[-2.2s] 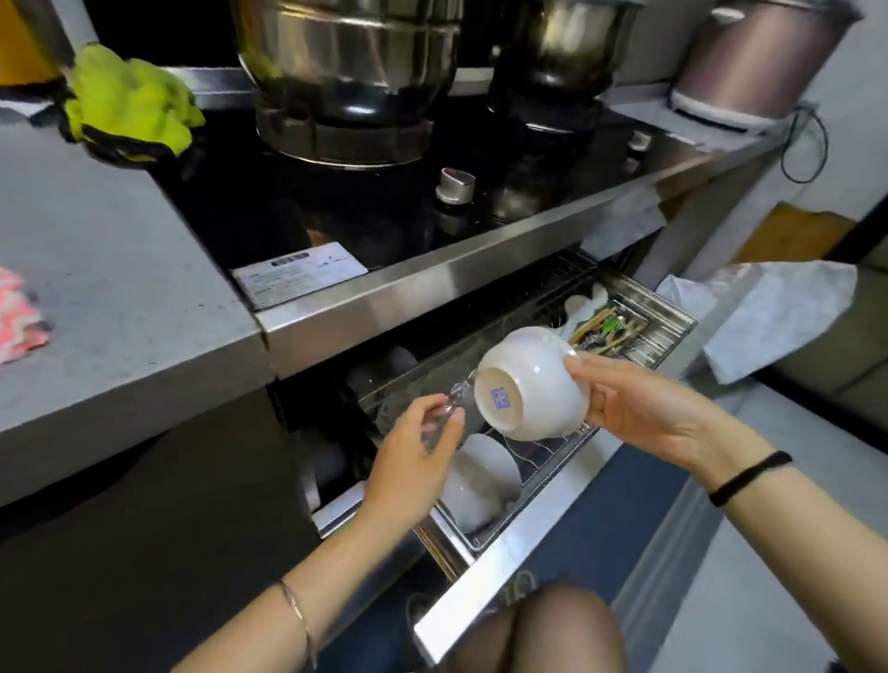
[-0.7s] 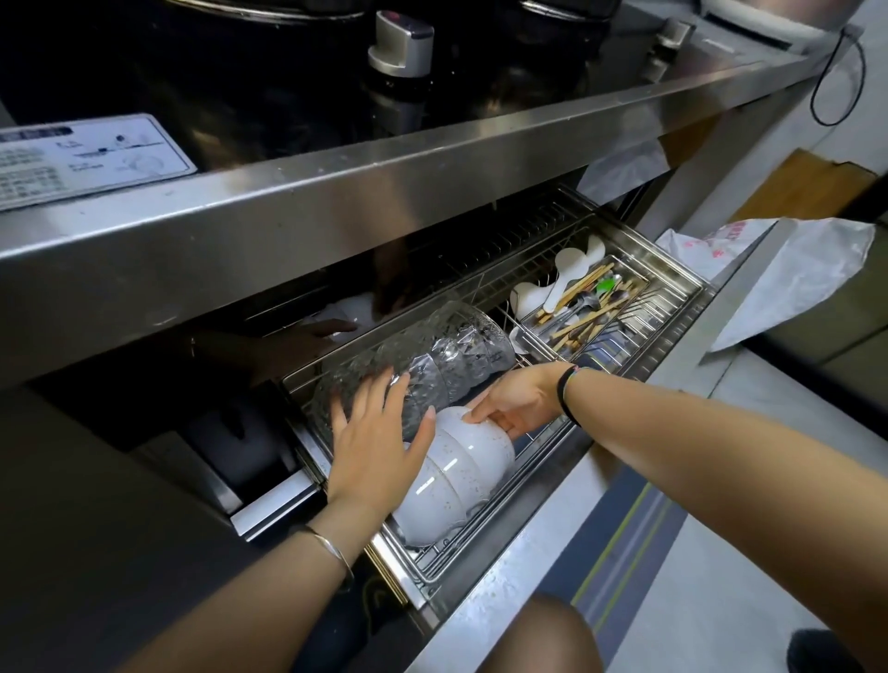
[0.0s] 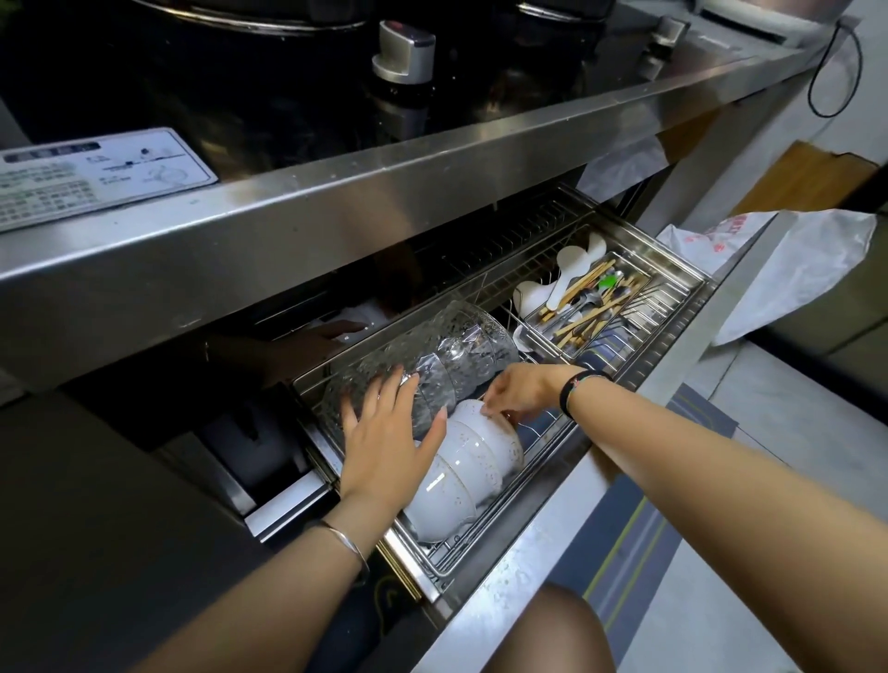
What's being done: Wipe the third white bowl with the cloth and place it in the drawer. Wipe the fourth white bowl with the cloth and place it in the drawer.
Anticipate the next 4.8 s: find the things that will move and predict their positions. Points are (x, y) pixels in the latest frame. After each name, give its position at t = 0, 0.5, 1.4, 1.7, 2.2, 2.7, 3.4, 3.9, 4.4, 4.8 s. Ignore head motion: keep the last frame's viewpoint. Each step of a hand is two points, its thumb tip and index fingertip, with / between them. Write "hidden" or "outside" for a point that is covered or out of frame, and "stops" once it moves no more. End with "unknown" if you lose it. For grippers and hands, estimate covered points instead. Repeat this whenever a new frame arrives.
white ceramic bowl: (490, 436) (492, 468) hidden hidden hidden hidden hidden hidden hidden hidden
left hand: (444, 408)/(416, 370) (452, 414)/(454, 406) unknown
right hand: (483, 407)/(490, 411) (480, 324)/(466, 306) unknown

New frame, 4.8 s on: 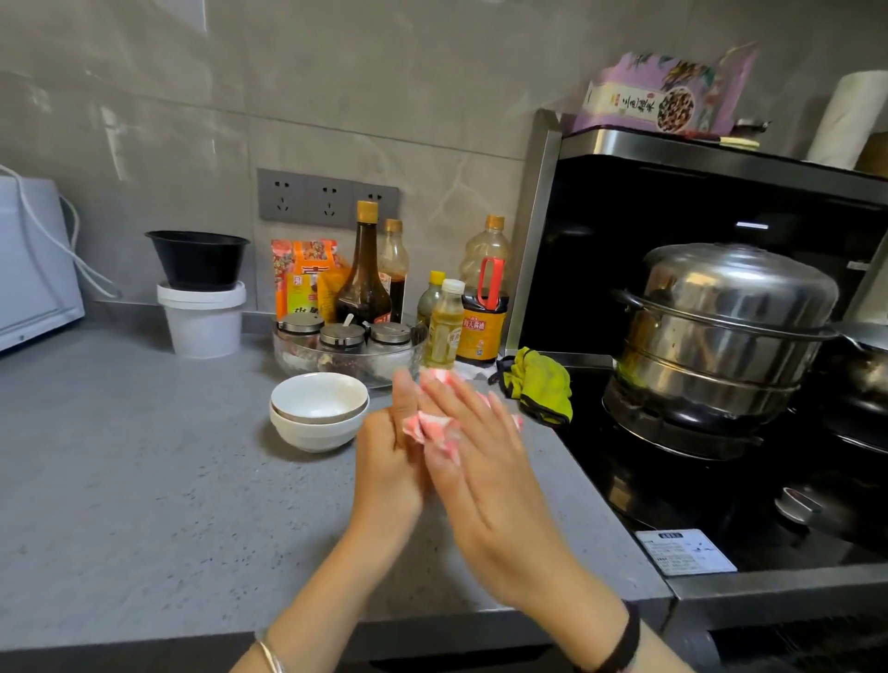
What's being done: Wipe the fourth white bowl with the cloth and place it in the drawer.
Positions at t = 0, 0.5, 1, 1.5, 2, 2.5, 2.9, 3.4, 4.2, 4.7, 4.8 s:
pink and white striped cloth: (437, 420) (429, 422) (503, 400) (438, 421) (414, 438) (439, 420) (508, 426) (465, 404) (442, 414) (491, 423) (491, 415)
white ceramic bowl: (437, 469) (437, 467) (467, 457) (432, 461) (440, 471) (449, 483) (461, 462) (443, 456) (430, 458) (448, 463) (450, 465)
left hand: (401, 374)/(468, 420) (397, 370)/(466, 424) (419, 376)/(446, 433) (403, 360)/(429, 421) (392, 367)/(438, 429) (389, 361)/(443, 420) (395, 361)/(439, 414) (402, 355)/(433, 420) (392, 366)/(427, 417) (396, 375)/(423, 408) (396, 378)/(425, 414)
right hand: (438, 438)/(412, 379) (441, 412)/(407, 371) (503, 377)/(470, 383) (443, 425)/(419, 370) (422, 428)/(399, 369) (440, 395)/(413, 401) (507, 378)/(462, 379) (465, 400)/(449, 352) (441, 405)/(433, 347) (480, 368)/(461, 437) (483, 371)/(472, 442)

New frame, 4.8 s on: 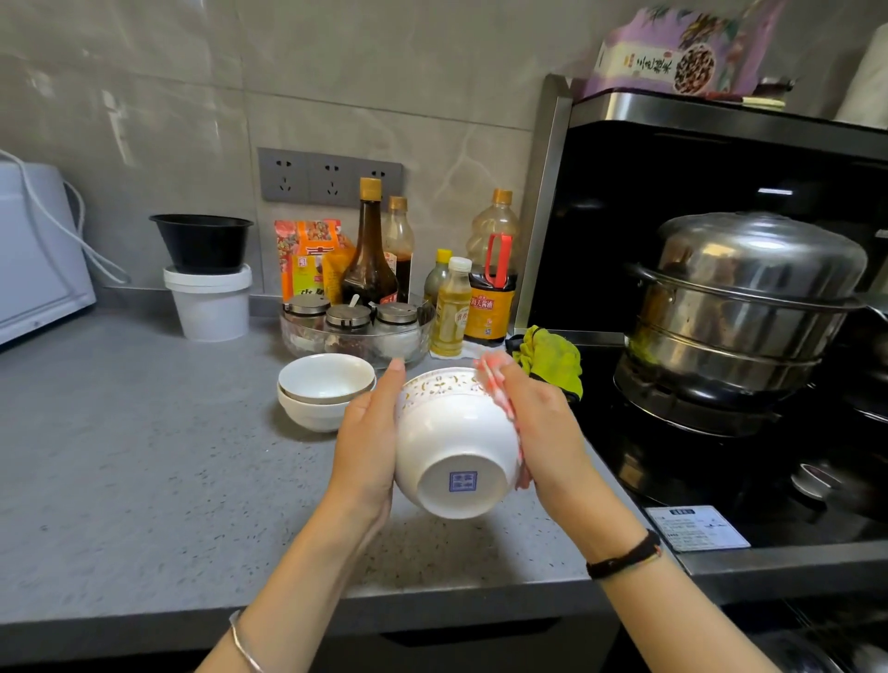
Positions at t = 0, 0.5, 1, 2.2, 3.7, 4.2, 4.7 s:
pink and white striped cloth: (498, 393) (470, 389) (475, 393) (512, 398) (465, 393) (516, 393) (442, 416)
white ceramic bowl: (457, 443) (447, 447) (438, 426) (465, 437) (445, 443) (466, 438) (446, 462)
left hand: (401, 356)/(431, 392) (403, 355)/(428, 396) (381, 346)/(413, 381) (409, 335)/(440, 397) (396, 352)/(430, 400) (401, 346)/(427, 397) (407, 349)/(431, 416)
right hand: (490, 348)/(480, 420) (479, 366)/(439, 366) (480, 381)/(475, 314) (504, 354)/(481, 419) (465, 367)/(433, 329) (512, 354)/(476, 396) (455, 402)/(434, 349)

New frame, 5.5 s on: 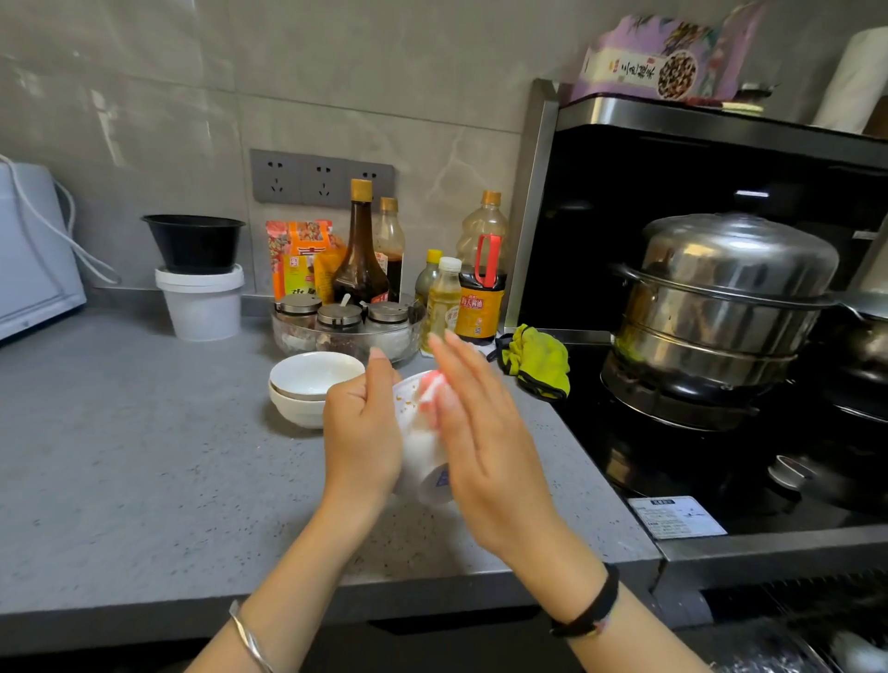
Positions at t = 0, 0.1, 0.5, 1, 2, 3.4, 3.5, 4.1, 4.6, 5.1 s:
pink and white striped cloth: (431, 395) (413, 409) (507, 402) (495, 399) (408, 522) (424, 496) (415, 506) (430, 500) (423, 513) (442, 478)
white ceramic bowl: (423, 441) (424, 454) (440, 416) (461, 432) (419, 490) (436, 460) (433, 459) (443, 466) (453, 468) (444, 445)
left hand: (374, 345)/(412, 395) (384, 349)/(426, 402) (375, 359)/(394, 371) (422, 383)/(486, 429) (382, 486)/(410, 466) (396, 433)/(414, 415) (404, 433)/(418, 416) (405, 426)/(422, 406) (410, 424)/(429, 412) (418, 419)/(422, 385)
right hand: (434, 390)/(422, 335) (426, 394)/(406, 340) (511, 364)/(462, 366) (504, 381)/(496, 420) (438, 623)/(415, 521) (430, 548)/(407, 496) (421, 566)/(388, 497) (440, 527)/(418, 497) (419, 579)/(404, 500) (454, 498)/(438, 480)

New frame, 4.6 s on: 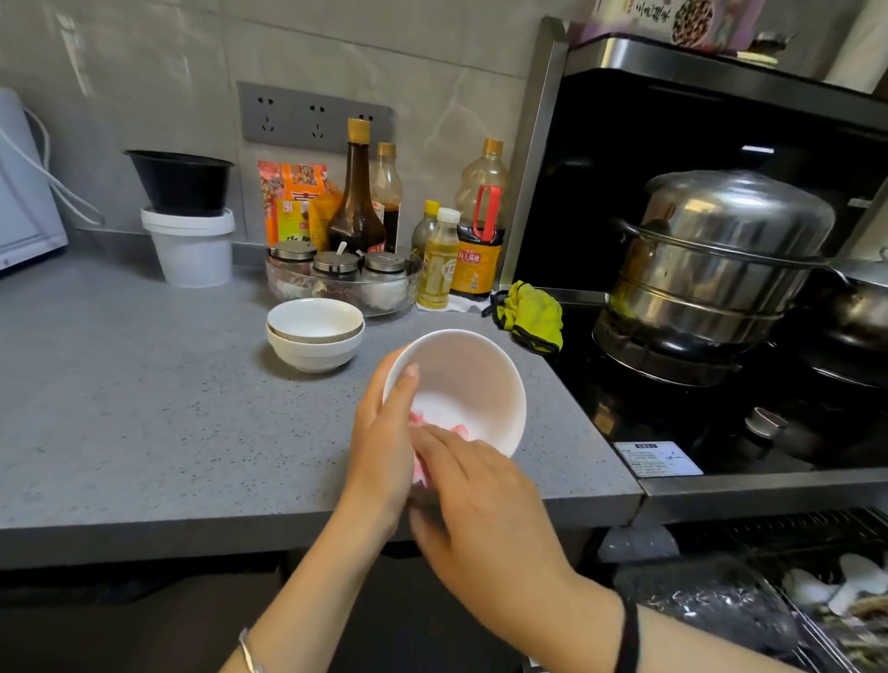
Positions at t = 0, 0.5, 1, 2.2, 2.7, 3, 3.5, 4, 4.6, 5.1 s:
pink and white striped cloth: (425, 443) (443, 412) (449, 410) (439, 408) (414, 425) (429, 417) (450, 401) (420, 416) (425, 417) (446, 373)
white ceramic bowl: (455, 400) (447, 379) (434, 405) (428, 399) (434, 395) (436, 395) (434, 420) (440, 384) (451, 384) (444, 410)
left hand: (414, 358)/(433, 345) (422, 353)/(426, 321) (407, 358)/(428, 340) (399, 357)/(416, 340) (398, 349)/(421, 338) (415, 360)/(417, 325) (407, 383)/(426, 366) (425, 391)/(404, 339) (417, 380)/(420, 340) (417, 346)/(451, 334)
right hand: (420, 501)/(406, 431) (454, 430)/(439, 414) (468, 415)/(456, 408) (452, 421)/(432, 415) (427, 451)/(396, 423) (444, 432)/(427, 422) (474, 423)/(447, 397) (428, 438)/(400, 415) (421, 437)/(419, 435) (498, 381)/(447, 352)

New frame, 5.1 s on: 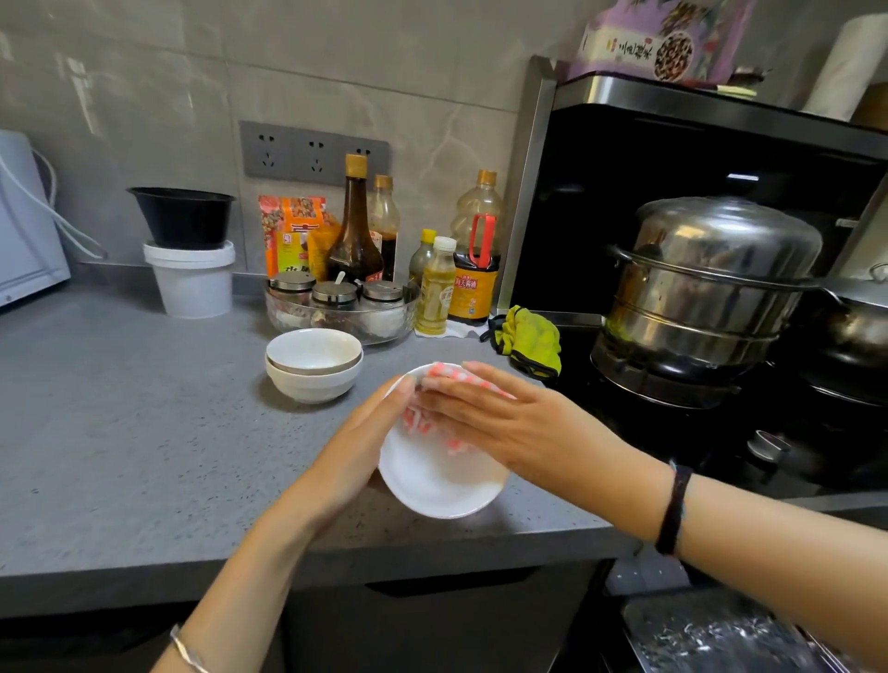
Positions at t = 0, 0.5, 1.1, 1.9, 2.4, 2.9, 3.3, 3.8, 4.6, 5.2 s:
pink and white striped cloth: (444, 405) (428, 454) (425, 450) (526, 425) (467, 394) (471, 396) (450, 429) (449, 407) (422, 392) (482, 410)
white ceramic bowl: (443, 444) (456, 440) (438, 445) (445, 487) (439, 454) (441, 451) (441, 445) (431, 428) (416, 430) (374, 430)
left hand: (415, 380)/(448, 367) (414, 393)/(440, 396) (397, 393)/(427, 393) (387, 399)/(452, 425) (375, 404)/(420, 411) (385, 404)/(434, 411) (383, 398)/(434, 416) (381, 374)/(424, 385) (381, 364)/(437, 374) (323, 375)/(351, 388)
right hand: (496, 414)/(445, 384) (418, 585)/(413, 442) (417, 539)/(432, 452) (470, 490)/(460, 442) (468, 413)/(449, 371) (461, 418)/(448, 356) (446, 457)/(431, 399) (452, 421)/(445, 360) (398, 413)/(382, 363) (474, 410)/(456, 398)

